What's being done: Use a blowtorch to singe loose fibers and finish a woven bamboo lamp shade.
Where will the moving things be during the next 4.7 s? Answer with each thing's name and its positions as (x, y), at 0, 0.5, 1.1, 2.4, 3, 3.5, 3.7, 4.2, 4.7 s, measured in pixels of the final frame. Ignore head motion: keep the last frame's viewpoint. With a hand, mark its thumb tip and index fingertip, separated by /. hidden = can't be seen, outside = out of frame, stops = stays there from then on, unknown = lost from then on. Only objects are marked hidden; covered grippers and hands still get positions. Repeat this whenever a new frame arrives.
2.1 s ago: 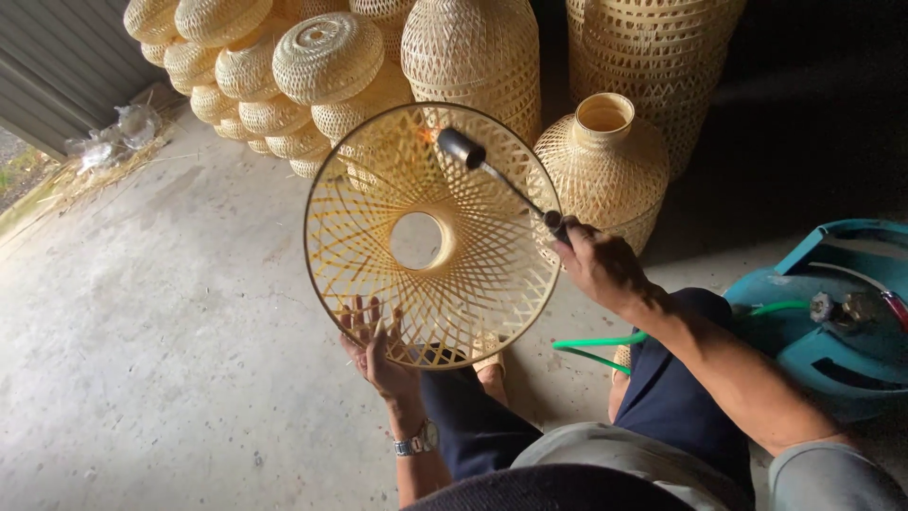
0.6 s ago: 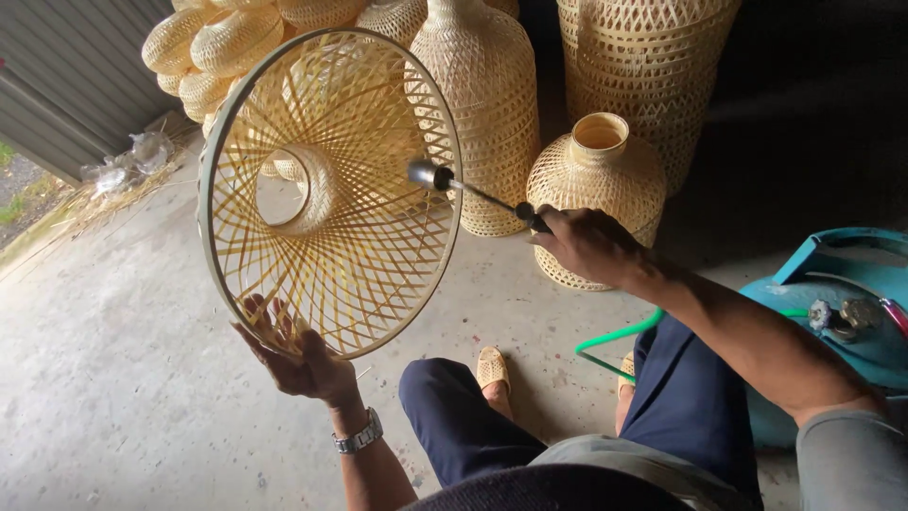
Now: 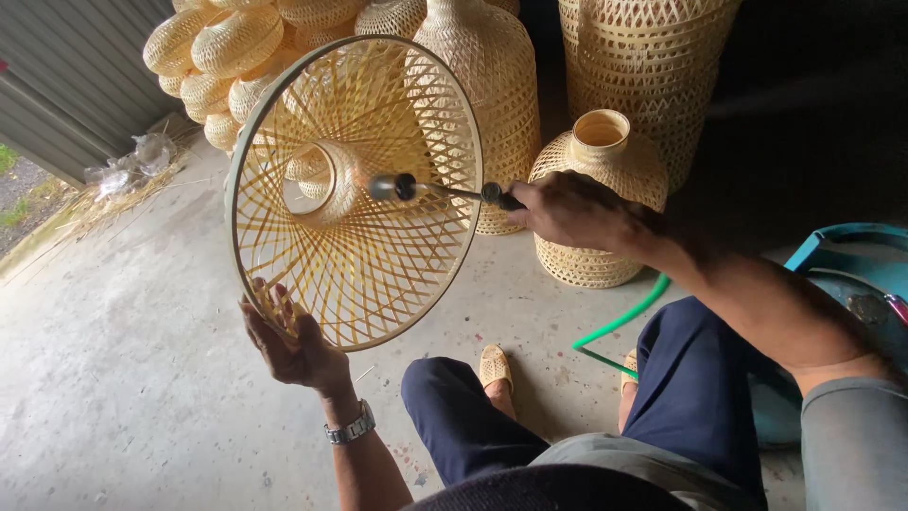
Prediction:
gas blowtorch with green hose: (454, 192) (415, 164) (416, 190) (469, 259) (427, 261) (481, 233) (497, 211) (521, 178) (433, 208)
woven bamboo lamp shade: (352, 193) (354, 178) (360, 174) (302, 173) (293, 172) (292, 172) (301, 174) (338, 190) (411, 201)
left hand: (299, 311)/(244, 304) (294, 307)/(236, 301) (285, 306)/(239, 286) (241, 314)/(181, 308) (256, 314)/(196, 310) (261, 318)/(202, 321) (270, 322)/(214, 325) (289, 312)/(240, 307) (324, 292)/(286, 272)
right hand: (508, 218)/(517, 193) (483, 215)/(485, 178) (486, 234)/(494, 220) (533, 295)/(530, 268) (492, 294)/(489, 261) (531, 285)/(533, 256) (547, 263)/(552, 236) (566, 239)/(571, 216) (512, 249)/(507, 214)

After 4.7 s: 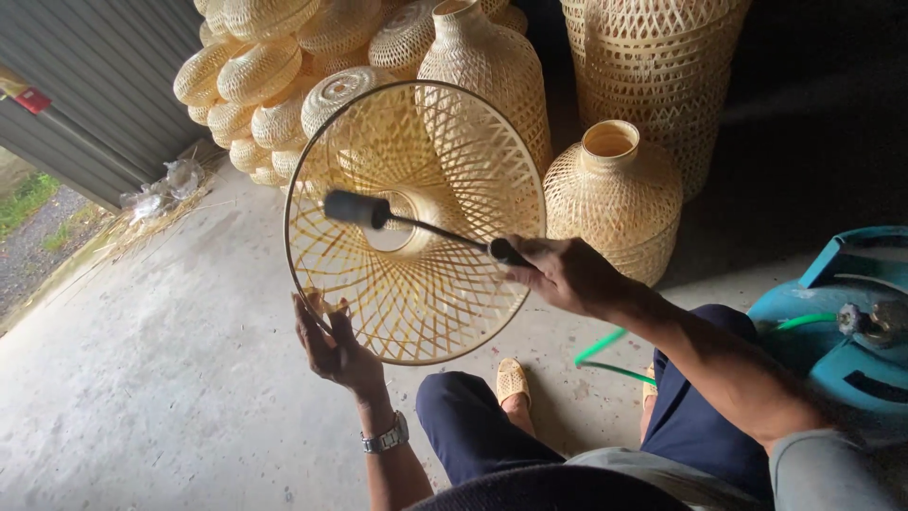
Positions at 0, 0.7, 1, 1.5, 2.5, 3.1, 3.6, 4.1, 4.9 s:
gas blowtorch with green hose: (433, 230) (460, 232) (448, 267) (476, 256) (439, 226) (554, 195) (407, 212) (462, 185) (546, 241)
woven bamboo lamp shade: (414, 223) (432, 224) (424, 224) (398, 182) (417, 209) (402, 197) (492, 260) (495, 283) (357, 254)
left hand: (332, 314)/(296, 296) (322, 288)/(290, 263) (320, 276)/(298, 254) (285, 273)/(254, 256) (318, 267)/(292, 247) (309, 275)/(275, 256) (466, 303)/(443, 288) (440, 328)/(417, 317) (299, 319)/(303, 311)
right hand: (511, 268)/(506, 233) (523, 286)/(519, 257) (517, 306)/(509, 276) (542, 309)/(536, 292) (516, 273)/(505, 253) (607, 260)/(615, 249) (456, 286)/(467, 281) (499, 267)/(516, 261) (614, 275)/(634, 286)

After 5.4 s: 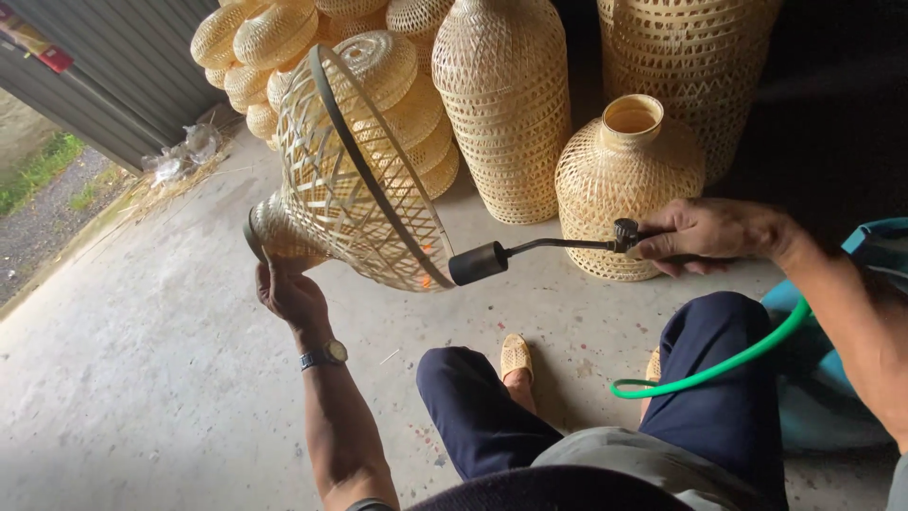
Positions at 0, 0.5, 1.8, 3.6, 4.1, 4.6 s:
gas blowtorch with green hose: (556, 243) (546, 221) (569, 171) hidden hidden (541, 201)
woven bamboo lamp shade: (348, 185) (352, 184) (376, 220) outside outside hidden
left hand: (265, 256)/(274, 254) (255, 243)/(258, 227) (334, 304)/(340, 304) outside outside outside
right hand: (637, 251)/(667, 270) (602, 235)/(610, 228) (616, 226)/(628, 235) unknown

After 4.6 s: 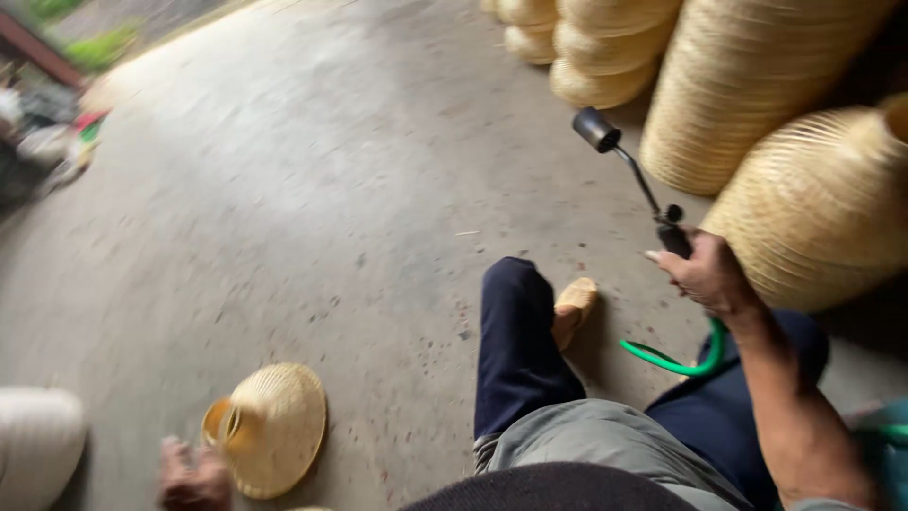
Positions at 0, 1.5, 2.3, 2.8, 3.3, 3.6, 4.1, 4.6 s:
gas blowtorch with green hose: (638, 177) outside (891, 204) (841, 163) (772, 166) (748, 173) (718, 194) (746, 180)
woven bamboo lamp shade: (837, 192) (837, 192) (796, 156) (779, 20) outside outside (637, 94) (612, 115)
left hand: (206, 480)/(189, 480) (779, 186)/(806, 147) (797, 170)/(799, 161) (718, 113)/(722, 112) (640, 107)/(641, 108) (628, 100)/(644, 86) (587, 139)/(587, 132) (546, 148)/(558, 150)
right hand: (653, 254)/(661, 254) (842, 238)/(836, 259) (819, 266)/(809, 283) (813, 244)/(809, 258) (777, 253)/(770, 263) (754, 266)/(755, 253) (744, 260)/(768, 267) (768, 235)/(790, 249)

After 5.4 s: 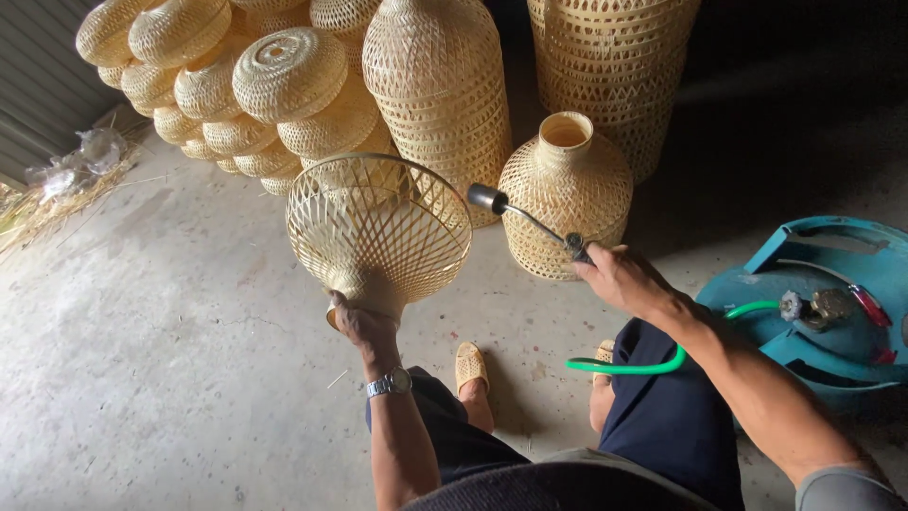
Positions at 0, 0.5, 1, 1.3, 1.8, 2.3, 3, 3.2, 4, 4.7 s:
gas blowtorch with green hose: (532, 220) (507, 255) (506, 243) (518, 241) (507, 253) (518, 228) (512, 244) (524, 234) (502, 267) (492, 272)
woven bamboo lamp shade: (377, 237) (373, 232) (359, 234) (354, 233) (354, 234) (353, 233) (359, 230) (352, 227) (361, 235) (351, 238)
right hand: (575, 265)/(594, 266) (561, 296)/(574, 291) (555, 288)/(571, 292) (566, 283)/(583, 280) (556, 295)/(572, 286) (564, 273)/(578, 269) (559, 296)/(572, 287) (573, 279)/(590, 279) (561, 309)/(580, 305) (548, 314)/(562, 302)

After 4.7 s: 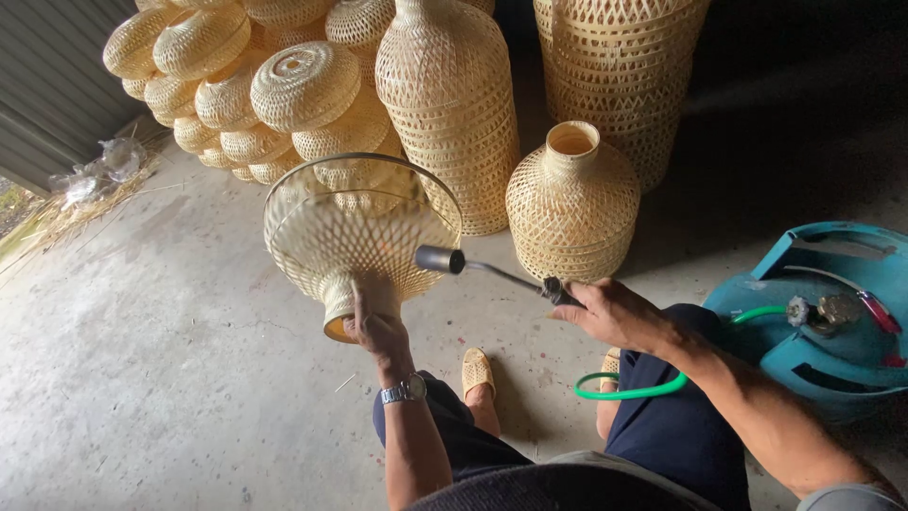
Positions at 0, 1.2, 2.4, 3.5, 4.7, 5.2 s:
gas blowtorch with green hose: (499, 273) (520, 229) (508, 223) (491, 260) (511, 215) (482, 262)
woven bamboo lamp shade: (362, 238) (360, 238) (371, 257) (364, 251) (360, 256) (345, 244)
left hand: (354, 287)/(355, 275) (337, 295)/(340, 276) (367, 302)/(362, 287) (368, 293)/(368, 280) (356, 305)/(353, 285) (389, 293)/(355, 279)
right hand: (553, 315)/(568, 304) (570, 280)/(582, 276) (562, 254)/(580, 246) (550, 292)/(550, 272) (560, 256)/(585, 252) (547, 294)/(556, 278)

